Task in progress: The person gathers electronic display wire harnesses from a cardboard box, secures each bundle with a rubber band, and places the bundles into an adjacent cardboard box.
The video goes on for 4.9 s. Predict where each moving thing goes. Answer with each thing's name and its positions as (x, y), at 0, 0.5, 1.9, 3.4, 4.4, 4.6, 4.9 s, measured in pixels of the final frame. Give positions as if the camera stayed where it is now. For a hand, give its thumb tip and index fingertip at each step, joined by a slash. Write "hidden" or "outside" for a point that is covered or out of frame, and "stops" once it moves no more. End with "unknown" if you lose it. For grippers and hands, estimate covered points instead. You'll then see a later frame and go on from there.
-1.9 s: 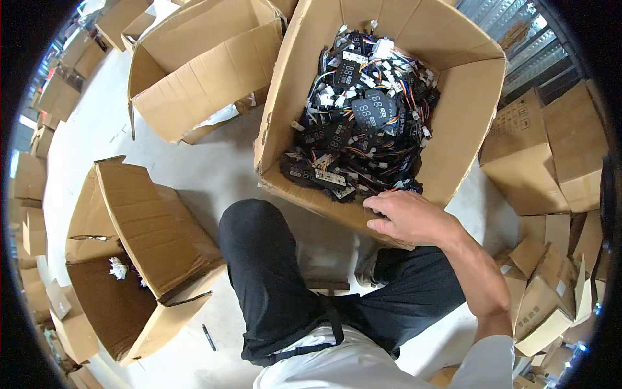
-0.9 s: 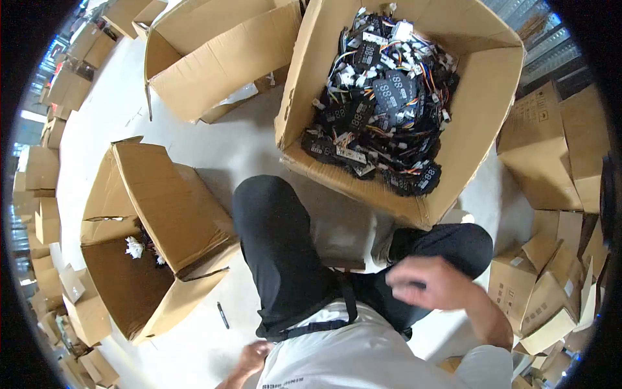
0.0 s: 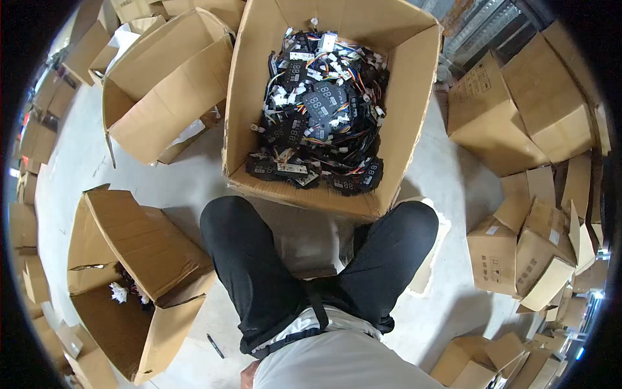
left hand: (270, 359)/(269, 352) (272, 359)/(270, 354) (258, 354)/(253, 346) (245, 383)/(247, 380) (360, 165)/(357, 162) (336, 157)/(333, 159) (330, 143)/(330, 141)
right hand: (385, 354)/(384, 355) (390, 356)/(388, 357) (384, 342)/(387, 334) (401, 365)/(399, 360) (369, 123)/(367, 124) (366, 92)/(370, 93) (361, 92)/(368, 95)

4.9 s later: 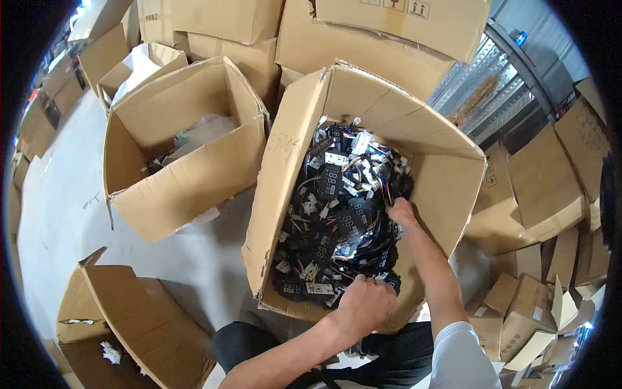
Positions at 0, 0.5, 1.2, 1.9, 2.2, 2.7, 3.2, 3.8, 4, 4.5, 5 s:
bundle of display wire harnesses with white connectors: (391, 194) (384, 219) (394, 301) (362, 291) (373, 289) (373, 299) (378, 302) (394, 294) (395, 307) (312, 255) (284, 257)
left hand: (379, 298)/(378, 294) (376, 303)/(378, 290) (388, 302)/(388, 283) (387, 289)/(386, 265) (392, 287)/(382, 269) (397, 305)/(395, 290) (408, 307)/(401, 297) (410, 283)/(412, 264) (415, 300)/(416, 290) (321, 227)/(331, 230) (290, 216)/(306, 224)
right hand: (388, 206)/(393, 207) (404, 229)/(401, 231) (416, 277)/(398, 283) (432, 231)/(426, 234) (403, 230)/(381, 247) (345, 191)/(350, 170) (399, 190)/(399, 188) (421, 273)/(421, 272) (422, 267)/(413, 272) (417, 230)/(406, 217) (352, 270)/(360, 271)

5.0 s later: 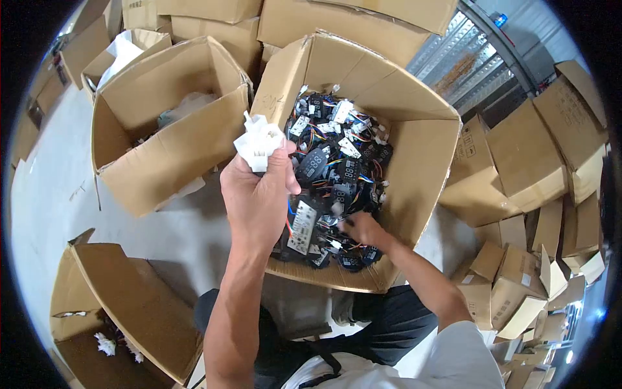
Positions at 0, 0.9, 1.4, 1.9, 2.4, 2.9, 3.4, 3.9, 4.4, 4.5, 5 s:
bundle of display wire harnesses with white connectors: (274, 180) (347, 219) (349, 222) (319, 201) (323, 194) (323, 191) (337, 207) (364, 220) (272, 181) stops
left hand: (280, 137)/(293, 149) (358, 215)/(357, 207) (356, 201)/(357, 201) (329, 175)/(333, 188) (337, 174)/(339, 180) (344, 173)/(341, 177) (353, 188)/(356, 184) (375, 215)/(375, 204) (287, 151)/(289, 153) (290, 149)/(293, 154) (294, 154)/(287, 153)
right hand: (337, 228)/(346, 229) (392, 190)/(377, 192) (372, 207)/(368, 198) (385, 168)/(384, 170) (368, 175)/(378, 179) (378, 179)/(388, 166) (363, 236)/(367, 229) (372, 217)/(364, 206) (336, 229)/(331, 224) (334, 233)/(331, 227) (361, 221)/(364, 221)

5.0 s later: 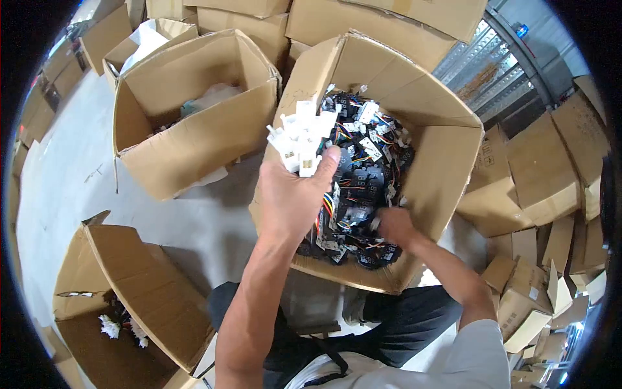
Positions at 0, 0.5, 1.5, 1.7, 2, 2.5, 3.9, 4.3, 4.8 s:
bundle of display wire harnesses with white connectors: (311, 170) (371, 200) (320, 175) (324, 173) (317, 167) (363, 192) (349, 196) (353, 184) (358, 189)
left hand: (333, 147)/(325, 145) (390, 188)/(388, 185) (338, 148)/(335, 147) (340, 151)/(334, 149) (337, 143)/(332, 138) (380, 175)/(379, 170) (365, 173)/(347, 159) (376, 179)/(364, 171) (391, 183)/(385, 172)
right hand: (381, 221)/(385, 221) (384, 228)/(389, 224) (374, 230)/(375, 231) (371, 240)/(371, 241) (392, 234)/(391, 231) (412, 203)/(404, 210) (388, 157)/(385, 158) (397, 144)/(399, 134) (401, 131)/(406, 135)

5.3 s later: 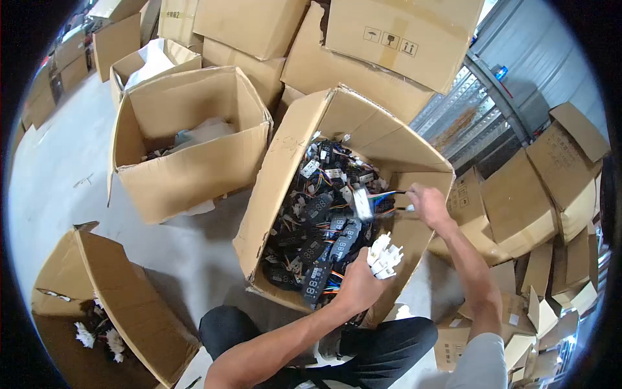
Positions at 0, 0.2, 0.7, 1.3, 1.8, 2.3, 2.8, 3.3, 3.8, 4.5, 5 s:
bundle of display wire harnesses with white connectors: (360, 269) (361, 269) (331, 232) (330, 234) (376, 289) (372, 287) (362, 274) (366, 278) (359, 276) (361, 272) (352, 268)
left hand: (394, 270)/(379, 253) (390, 268)/(384, 252) (356, 227)/(352, 214) (360, 227)/(359, 212) (396, 293)/(405, 279) (399, 291)/(408, 275) (392, 282)/(389, 262) (393, 281)/(387, 253) (386, 279)/(392, 262) (391, 282)/(386, 263) (377, 275)/(374, 259)
right hand: (410, 193)/(412, 191) (412, 203)/(415, 200) (369, 268)/(374, 269) (373, 276)/(372, 276) (405, 278)/(400, 274) (390, 216)/(385, 222) (345, 195)/(349, 193) (375, 167)/(375, 168) (399, 255)/(396, 248) (311, 190)/(313, 180) (300, 202)/(303, 199)

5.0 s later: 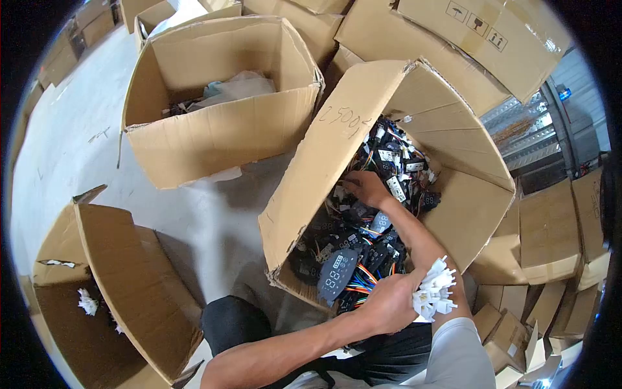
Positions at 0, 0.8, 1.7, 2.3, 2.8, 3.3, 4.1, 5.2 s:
bundle of display wire harnesses with white connectors: (398, 290) (405, 280) (412, 288) (385, 257) (360, 267) (373, 271) (394, 266) (413, 301)
left hand: (424, 304)/(424, 284) (434, 280)/(433, 255) (434, 293)/(435, 251) (412, 243)/(406, 223) (382, 254)/(378, 236) (402, 270)/(399, 248) (423, 262)/(421, 229) (429, 311)/(437, 284)
right hand: (345, 185)/(348, 182) (500, 188)/(481, 191) (497, 233)/(477, 229) (424, 266)/(439, 246) (433, 249)/(429, 239) (394, 207)/(407, 201) (485, 223)/(487, 224) (455, 325)/(469, 266)

